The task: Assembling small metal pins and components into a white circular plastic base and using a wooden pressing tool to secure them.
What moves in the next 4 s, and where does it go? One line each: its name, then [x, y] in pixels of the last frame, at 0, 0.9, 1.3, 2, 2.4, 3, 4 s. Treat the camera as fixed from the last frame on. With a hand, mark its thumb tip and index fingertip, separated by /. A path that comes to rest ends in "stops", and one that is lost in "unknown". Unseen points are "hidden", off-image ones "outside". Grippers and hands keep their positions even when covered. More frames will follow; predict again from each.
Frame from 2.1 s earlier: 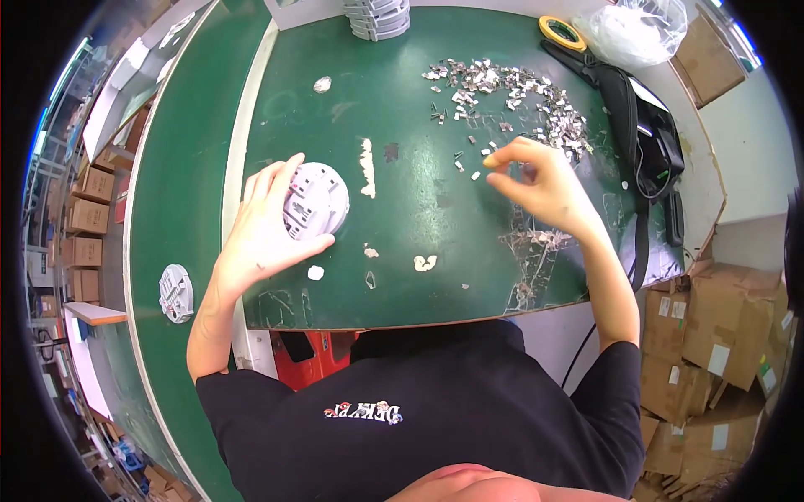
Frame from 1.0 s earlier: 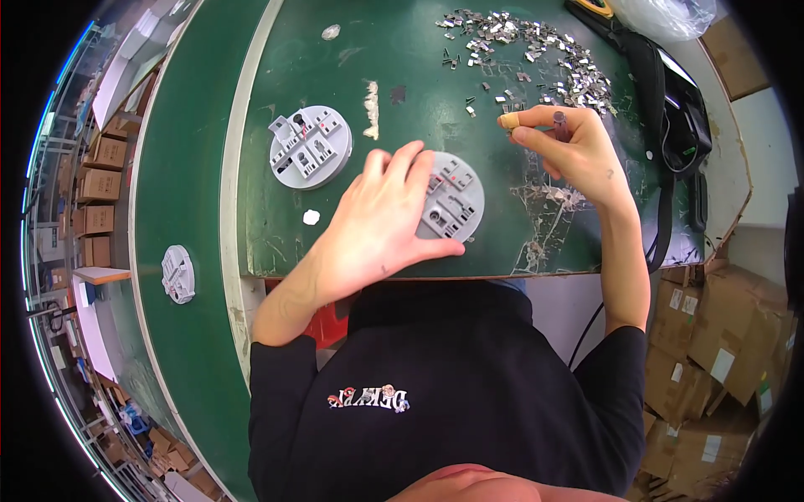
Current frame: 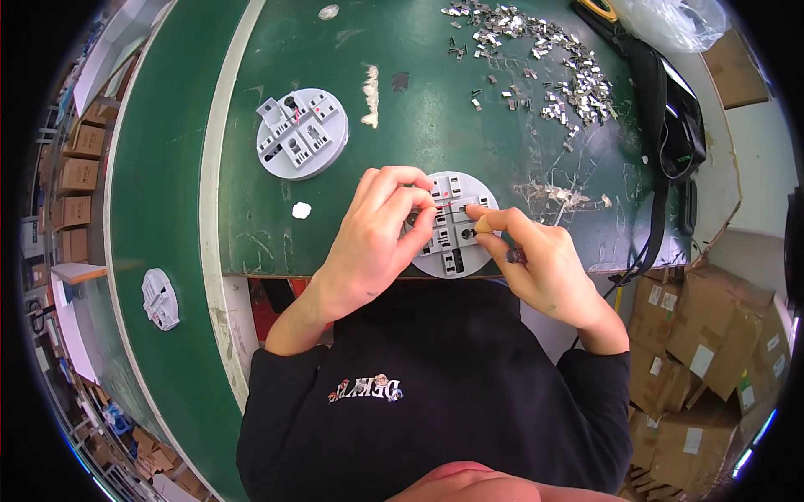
small handheld pressing tool: [515, 255] [524, 196] [513, 207] [497, 223] [496, 223] [488, 227] [478, 178]
left hand: [427, 217]/[431, 212] [439, 220]/[444, 210] [440, 219]/[445, 209] [427, 215]/[433, 204] [426, 207]/[430, 194] [429, 210]/[431, 198] [460, 262]/[434, 175]
right hand: [489, 242]/[492, 234] [476, 203]/[476, 200] unknown

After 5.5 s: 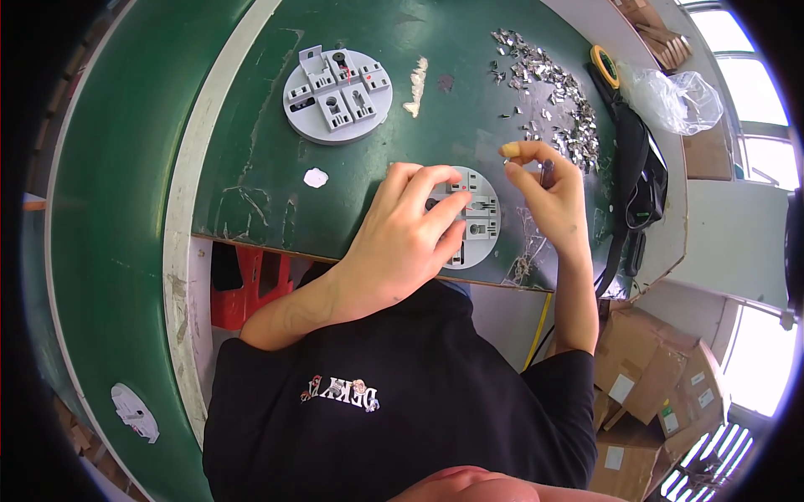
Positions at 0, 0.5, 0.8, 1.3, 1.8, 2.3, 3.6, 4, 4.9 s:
round white plastic base: [457, 218] [459, 221] [458, 221] [458, 223] [455, 222] [452, 221] [460, 224] [459, 222] [123, 156]
small handheld pressing tool: [546, 172] [535, 224] [534, 232] [528, 243] [525, 238] [498, 231] [537, 225] [521, 222] [539, 125]
small metal clip: [506, 162] [472, 213] [471, 219] [471, 219] [469, 215] [458, 213] hidden hidden hidden
left hand: [457, 231]/[467, 200] [449, 219]/[454, 211] [449, 217]/[453, 210] [453, 218]/[456, 211] [450, 218]/[456, 210] [442, 217]/[446, 209] [453, 269]/[466, 171] [449, 271]/[463, 173] [255, 107]/[181, 82]
right hand: [509, 172]/[506, 166] [484, 222]/[487, 216] [480, 227]/[484, 222] [478, 230]/[484, 221] [481, 228]/[483, 218] [476, 222]/[472, 216] [585, 191]/[546, 244] [550, 183]/[516, 232] [513, 124]/[512, 113]

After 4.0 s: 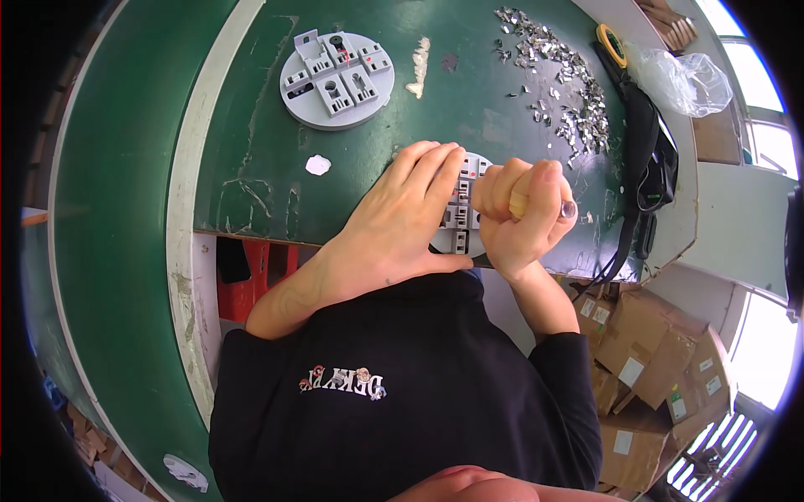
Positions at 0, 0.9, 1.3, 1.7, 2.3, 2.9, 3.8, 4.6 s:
round white plastic base: [464, 206] [115, 164] stops
round white plastic base: [337, 80] [337, 80] [410, 115] [454, 178] [459, 179] [467, 191] [470, 182] [463, 172]
small handheld pressing tool: [528, 205] [545, 104] [582, 147] [557, 176] [554, 189] [551, 193] [530, 185] [484, 197]
small metal clip: hidden hidden hidden [498, 171] [498, 172] [492, 185] [477, 173] hidden
left hand: [456, 255]/[468, 154] [251, 99]/[175, 82] [407, 168]/[363, 88] [447, 199]/[446, 136] [441, 181]/[447, 167] [461, 195]/[471, 185] [455, 181]/[466, 170] [445, 164]/[454, 154]
right hand: [557, 164]/[523, 215] [519, 103]/[516, 93] [536, 138]/[533, 127] [515, 176]/[510, 167] [514, 181]/[509, 173] [508, 193]/[503, 186] [497, 183]/[493, 176] [480, 176]/[471, 169]

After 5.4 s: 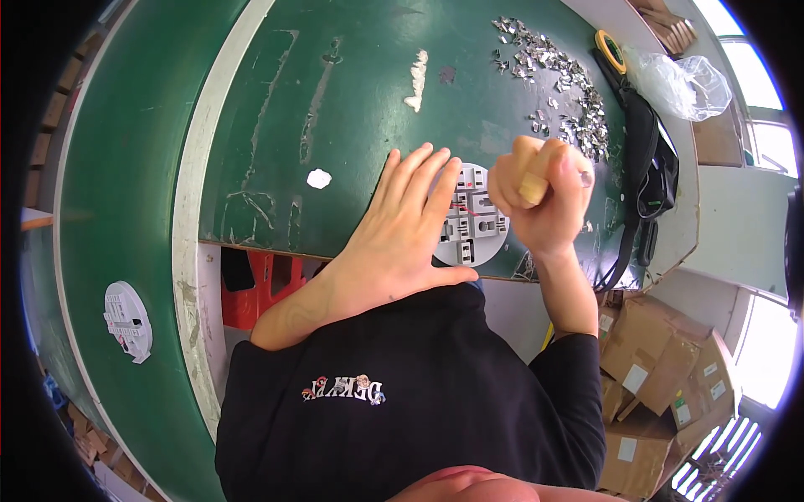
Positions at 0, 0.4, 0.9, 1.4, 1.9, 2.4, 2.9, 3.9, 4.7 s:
round white plastic base: [464, 215] [458, 212] [461, 203] [458, 197] [456, 198] [457, 198] [454, 199] [454, 207] [463, 213]
small handheld pressing tool: [550, 186] [527, 185] [585, 126] [574, 129] [542, 203] [529, 213] [509, 208] [487, 211] [492, 211]
left hand: [465, 260]/[461, 168] [463, 264]/[454, 164] [463, 255]/[452, 154] [463, 235]/[459, 152] [448, 202]/[454, 192] [450, 200]/[458, 192] [439, 202]/[446, 193] [435, 205]/[439, 199] [442, 209]/[446, 201]
right hand: [545, 150]/[523, 200] [534, 132]/[497, 187] [566, 106]/[559, 96] [533, 126]/[533, 121] [489, 199]/[489, 191] [480, 208]/[484, 201] [476, 202]/[475, 196] [476, 213]/[468, 202] [482, 210]/[472, 206]

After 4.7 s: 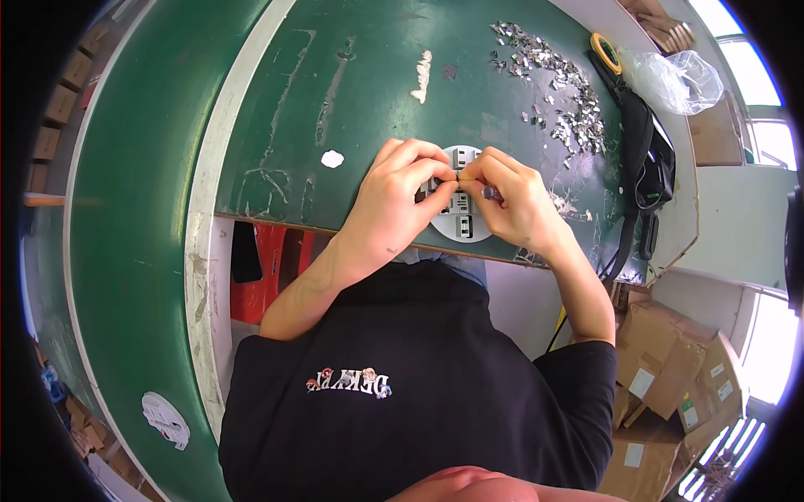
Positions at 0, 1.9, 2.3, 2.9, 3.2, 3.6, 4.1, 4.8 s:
round white plastic base: [464, 193] [467, 242] [467, 237] [468, 242] [470, 242] [366, 206] [226, 194] [106, 246]
small handheld pressing tool: [491, 193] [555, 212] [540, 235] [533, 233] [576, 214] [592, 214] [561, 232] [539, 252]
left hand: [445, 189]/[448, 182] [451, 243]/[453, 211] [469, 273]/[464, 185] [467, 276]/[463, 184] [459, 274]/[457, 185] [328, 258]/[358, 159] [147, 229]/[224, 157] [156, 129]/[105, 149]
right hand: [482, 193]/[472, 187] [517, 202]/[517, 225] [568, 204]/[538, 251] [541, 192]/[525, 238] [625, 182]/[590, 195] [639, 187]/[626, 193] [604, 199]/[591, 213] [561, 204]/[560, 225]

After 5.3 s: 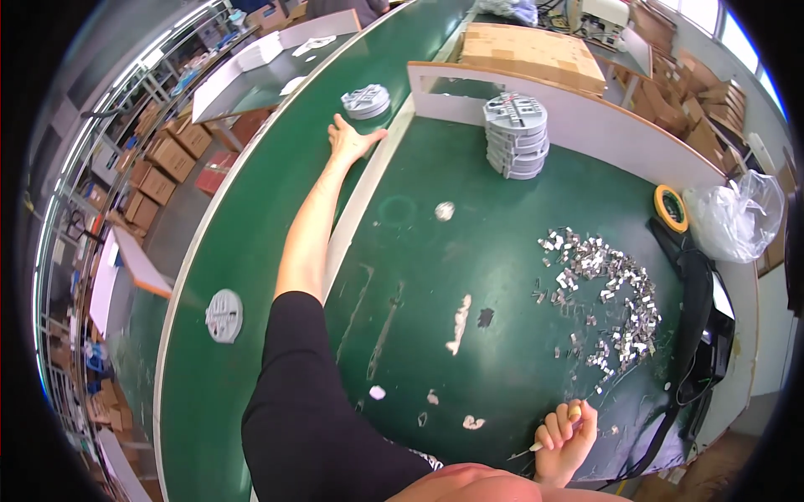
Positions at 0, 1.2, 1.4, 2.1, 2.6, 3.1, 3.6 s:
round white plastic base: [366, 98] [464, 394] [490, 412] [489, 426] [479, 438] [476, 436] [472, 436]
small handheld pressing tool: [550, 439] [592, 373] [569, 350] [585, 395] [556, 419] [550, 412] [522, 433]
small metal clip: hidden hidden [551, 340] [538, 389] [510, 414] [507, 412] [494, 413]
left hand: [384, 134]/[338, 117] [438, 414]/[454, 347] [472, 425]/[491, 369] [498, 427]/[474, 394] [482, 419]/[489, 415] [485, 421]/[492, 418] [475, 420]/[480, 416]
right hand: [584, 405]/[575, 423] [574, 372]/[574, 364] [562, 350]/[562, 342] [545, 398]/[545, 390] [520, 422]/[518, 417] [518, 415]/[512, 411] [510, 420]/[507, 419]

